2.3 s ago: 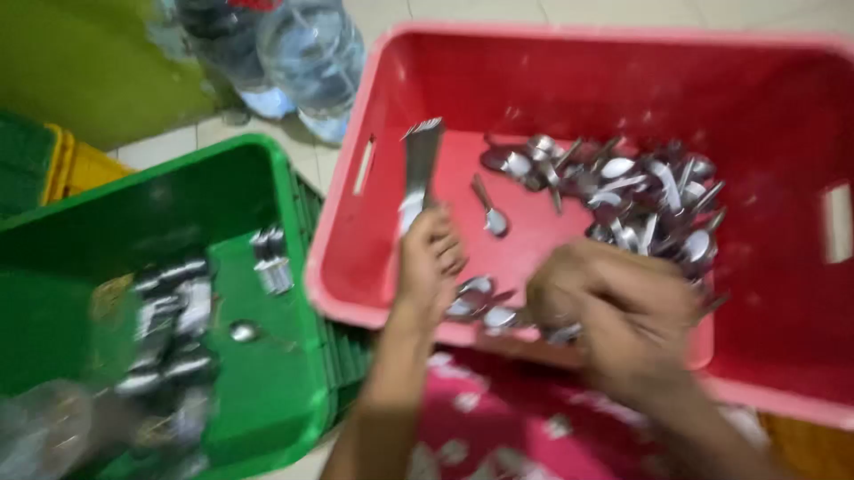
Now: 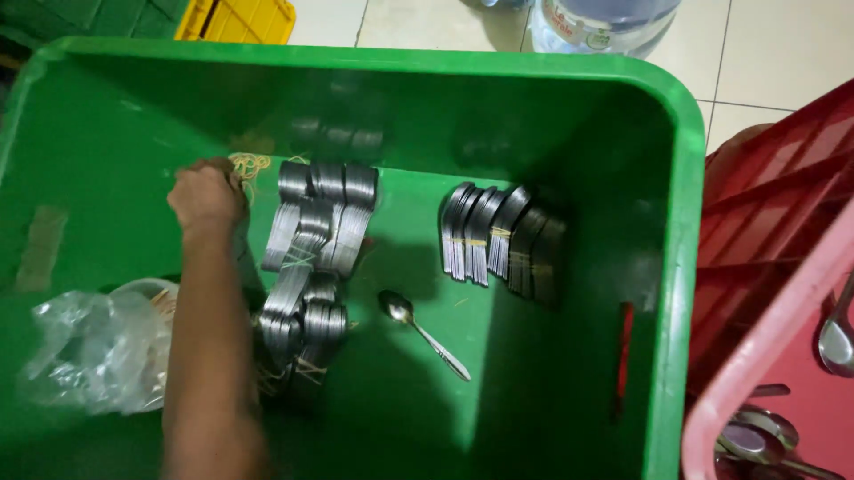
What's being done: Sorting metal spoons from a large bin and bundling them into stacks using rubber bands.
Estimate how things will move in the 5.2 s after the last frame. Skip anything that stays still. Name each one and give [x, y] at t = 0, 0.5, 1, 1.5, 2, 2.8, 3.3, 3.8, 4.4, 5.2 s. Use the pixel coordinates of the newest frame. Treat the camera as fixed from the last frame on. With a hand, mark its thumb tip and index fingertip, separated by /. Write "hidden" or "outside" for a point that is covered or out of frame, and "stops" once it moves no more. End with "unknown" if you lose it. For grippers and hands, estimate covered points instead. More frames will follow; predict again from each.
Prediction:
yellow rubber band: hidden hidden [371, 145] outside outside hidden hidden hidden hidden outside
left hand: [242, 175]/[215, 178] [216, 153]/[201, 161] [364, 109]/[368, 119] outside outside outside outside outside outside outside

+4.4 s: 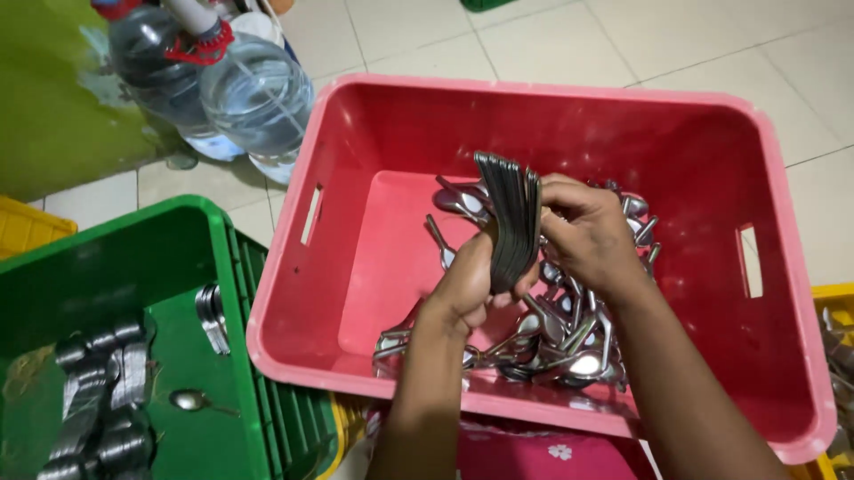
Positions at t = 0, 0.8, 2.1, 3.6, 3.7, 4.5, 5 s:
bundle of metal spoons: [511, 224] [500, 223] [523, 233] [497, 211] [492, 204] [518, 229] [488, 204]
yellow rubber band: hidden [572, 204] [531, 231] [512, 229] [504, 225] [550, 214] [502, 216]
left hand: [508, 211]/[529, 258] [457, 213]/[487, 248] [505, 228]/[505, 269] [463, 205]/[478, 249] [453, 198]/[481, 241] [491, 209]/[494, 257] [449, 198]/[486, 238]
right hand: [515, 212]/[512, 215] [558, 222]/[552, 157] [530, 239]/[519, 228] [564, 275]/[534, 287] [564, 281]/[545, 299] [551, 204]/[542, 175] [557, 249]/[536, 259]

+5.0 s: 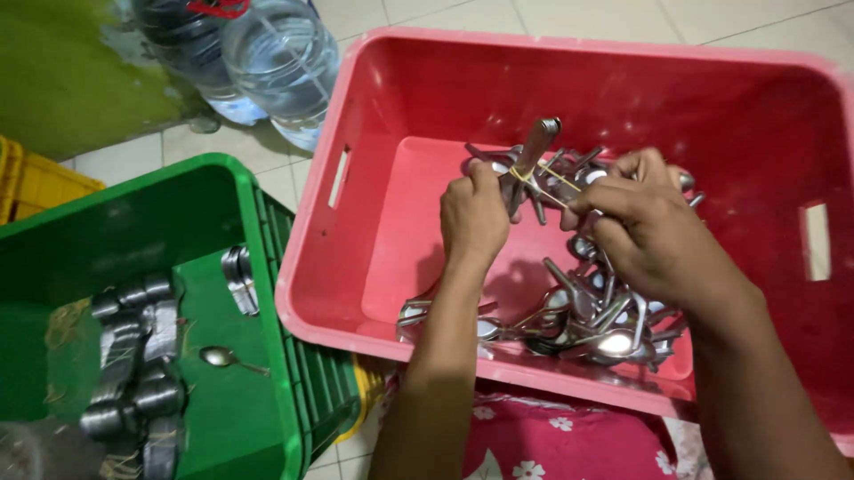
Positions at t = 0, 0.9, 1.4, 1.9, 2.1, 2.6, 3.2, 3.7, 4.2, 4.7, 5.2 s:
bundle of metal spoons: [523, 171] [557, 175] [562, 174] [548, 180] [545, 177] [543, 186] [518, 193] [368, 227] [179, 281] [228, 307] [223, 288]
yellow rubber band: [539, 183] [553, 170] [563, 172] [552, 183] [553, 175] [549, 188] hidden hidden hidden hidden hidden
left hand: [480, 163]/[518, 208] [491, 156]/[520, 158] [506, 149]/[522, 165] [497, 153]/[502, 190] [503, 151]/[505, 199] [509, 155]/[497, 175] [527, 187]/[518, 172] [381, 206]/[368, 188] [200, 275]/[161, 270] [213, 266]/[192, 278] [225, 280]/[196, 284]
right hand: [598, 219]/[574, 230] [651, 177]/[590, 134] [658, 148]/[591, 152] [602, 197]/[572, 163] [598, 165]/[573, 149] [557, 213]/[562, 180] [528, 234]/[527, 212] [470, 302]/[468, 192] [481, 332]/[470, 275] [482, 330]/[464, 297] [475, 338]/[454, 308]

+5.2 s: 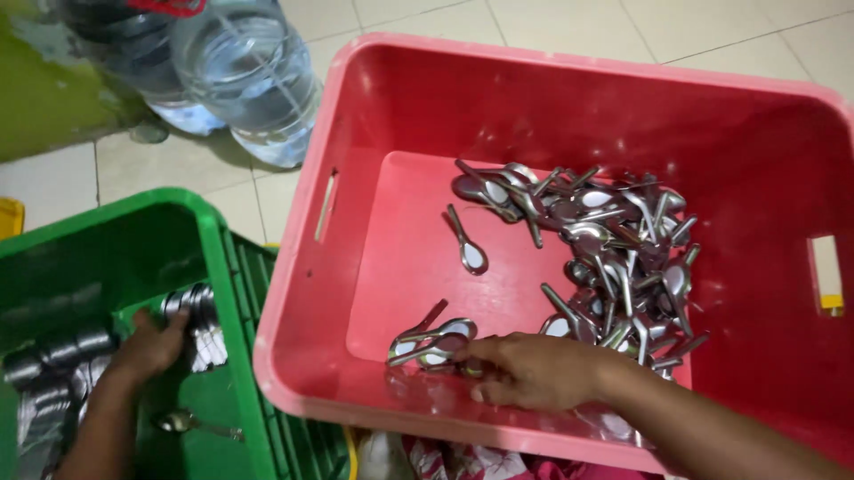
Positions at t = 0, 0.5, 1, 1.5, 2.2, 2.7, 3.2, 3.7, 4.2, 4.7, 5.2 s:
stack of metal soup spoons: hidden hidden [599, 177] [712, 183] [726, 182] [689, 179] [762, 174] [676, 194] [627, 222] [659, 214] [703, 193]
metal soup spoon: [467, 244] [467, 244] [467, 244] [467, 244] [467, 244] [467, 244] [467, 244] [467, 244] [459, 234] [462, 283] hidden
metal soup spoon: hidden hidden hidden hidden hidden [646, 212] [624, 184] hidden hidden hidden hidden
left hand: [180, 315]/[144, 320] [243, 241]/[233, 202] [570, 212]/[540, 191] [648, 210]/[637, 244] [525, 226]/[516, 251] [631, 228]/[630, 258] [587, 220]/[592, 242] [564, 243]/[547, 247] [476, 250]/[480, 239] [465, 271]/[463, 269] [596, 237]/[580, 235]
right hand: [486, 399]/[457, 356] [566, 217]/[564, 186] [592, 179]/[595, 165] [705, 160]/[688, 137] [687, 174]/[691, 161] [674, 154]/[671, 139] [763, 137]/[759, 120] [663, 176]/[671, 144] [598, 241]/[630, 222] [643, 230]/[634, 208] [695, 176]/[699, 154]

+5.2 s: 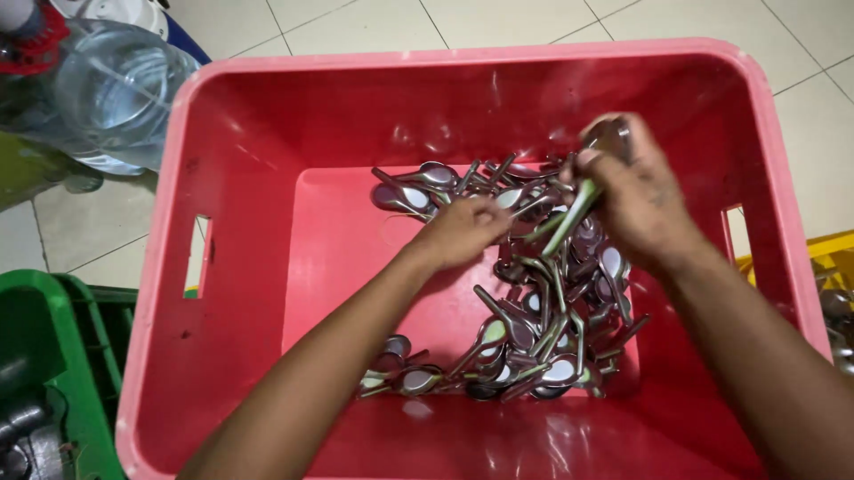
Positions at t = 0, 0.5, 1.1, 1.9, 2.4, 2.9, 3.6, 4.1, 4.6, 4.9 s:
stack of metal soup spoons: [591, 176] [608, 168] [608, 181] [534, 203] [616, 164] [602, 173] [550, 225] [568, 205] [551, 204] [574, 202]
metal soup spoon: hidden hidden hidden [522, 231] [488, 195] hidden hidden hidden hidden hidden
left hand: [505, 233]/[498, 230] [473, 197]/[462, 198] [500, 248]/[481, 266] [519, 253]/[521, 263] [494, 230]/[507, 240] [488, 224]/[465, 238] [510, 227]/[507, 218] [414, 222]/[436, 179] [531, 230]/[524, 231] [428, 201]/[435, 187]
right hand: [577, 160]/[582, 133] [565, 177]/[574, 167] [593, 153]/[580, 147] [519, 188]/[515, 161] [600, 126]/[594, 114] [613, 133]/[604, 116] [516, 259]/[522, 217] [550, 207]/[535, 194] [533, 204]/[536, 187] [565, 190]/[549, 178]

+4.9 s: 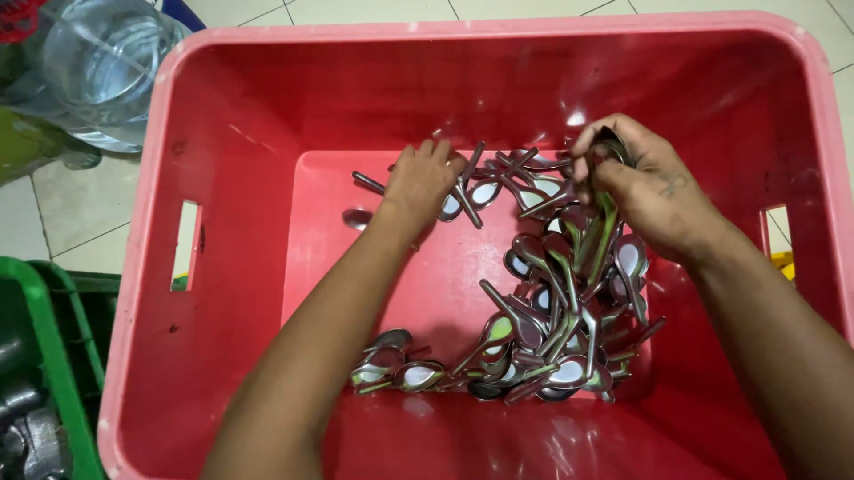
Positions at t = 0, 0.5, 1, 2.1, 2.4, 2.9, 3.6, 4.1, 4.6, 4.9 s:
stack of metal soup spoons: [604, 184] [588, 179] [568, 201] [573, 205] [586, 198] [583, 194] [593, 185] [593, 181] [591, 192] [569, 202]
metal soup spoon: [367, 220] [367, 220] [367, 220] [367, 220] [344, 226] [332, 200] [525, 222] hidden hidden hidden
left hand: [443, 181]/[450, 166] [472, 191]/[499, 168] [543, 162]/[556, 144] [494, 175]/[497, 162] [355, 215]/[347, 197] [357, 235]/[360, 198] [542, 204]/[533, 213] [515, 192]/[512, 196] [461, 320]/[449, 314] [526, 252]/[522, 246]
right hand: [594, 171]/[578, 157] [543, 206]/[557, 176] [553, 204]/[549, 166] [550, 192]/[548, 171] [567, 205]/[546, 174] [538, 202]/[543, 178] [572, 164]/[573, 156] [555, 175]/[559, 164] [563, 189]/[544, 126] [542, 236]/[529, 190]

